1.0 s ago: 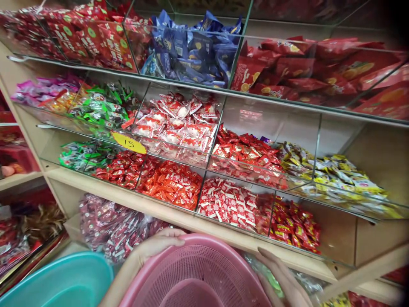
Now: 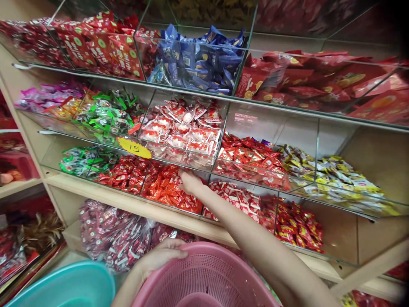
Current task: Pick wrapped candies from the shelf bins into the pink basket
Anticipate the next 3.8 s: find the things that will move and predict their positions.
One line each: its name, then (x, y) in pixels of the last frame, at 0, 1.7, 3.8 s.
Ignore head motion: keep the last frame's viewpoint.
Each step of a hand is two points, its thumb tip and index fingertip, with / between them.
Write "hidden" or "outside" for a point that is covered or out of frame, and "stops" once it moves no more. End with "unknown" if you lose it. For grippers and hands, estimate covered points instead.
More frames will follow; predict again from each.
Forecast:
pink plastic basket: (203, 283) hidden (206, 306)
red and white wrapped candy: hidden (185, 266) (206, 302)
right hand: (181, 186)/(179, 177) (188, 271)/(181, 261) (185, 188)/(190, 175)

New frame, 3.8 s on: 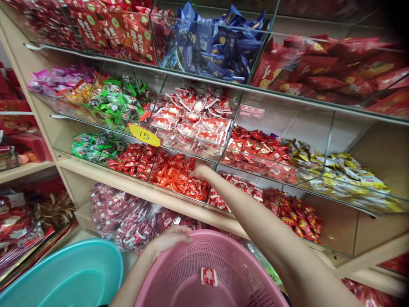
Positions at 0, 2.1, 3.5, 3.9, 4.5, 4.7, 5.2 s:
pink plastic basket: (208, 280) (206, 279) (208, 280) (207, 280) (212, 302) (208, 303) (208, 305)
red and white wrapped candy: hidden hidden hidden hidden (202, 252) (208, 277) (209, 283)
red and white wrapped candy: hidden hidden hidden hidden (212, 255) (214, 262) (217, 279)

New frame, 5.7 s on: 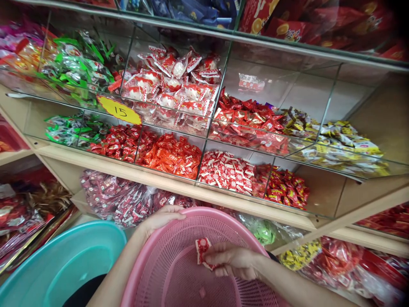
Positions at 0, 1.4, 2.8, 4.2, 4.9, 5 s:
pink plastic basket: (198, 269) (201, 255) (203, 266) (202, 250) stops
red and white wrapped candy: (203, 249) (184, 253) stops
red and white wrapped candy: (210, 261) (202, 245) stops
red and white wrapped candy: hidden hidden (171, 206) (190, 245) stops
right hand: (209, 262)/(204, 258) (185, 162)/(181, 158) (180, 209)/(174, 205) (188, 172)/(187, 170) (185, 178)/(185, 169) (185, 178)/(184, 169)

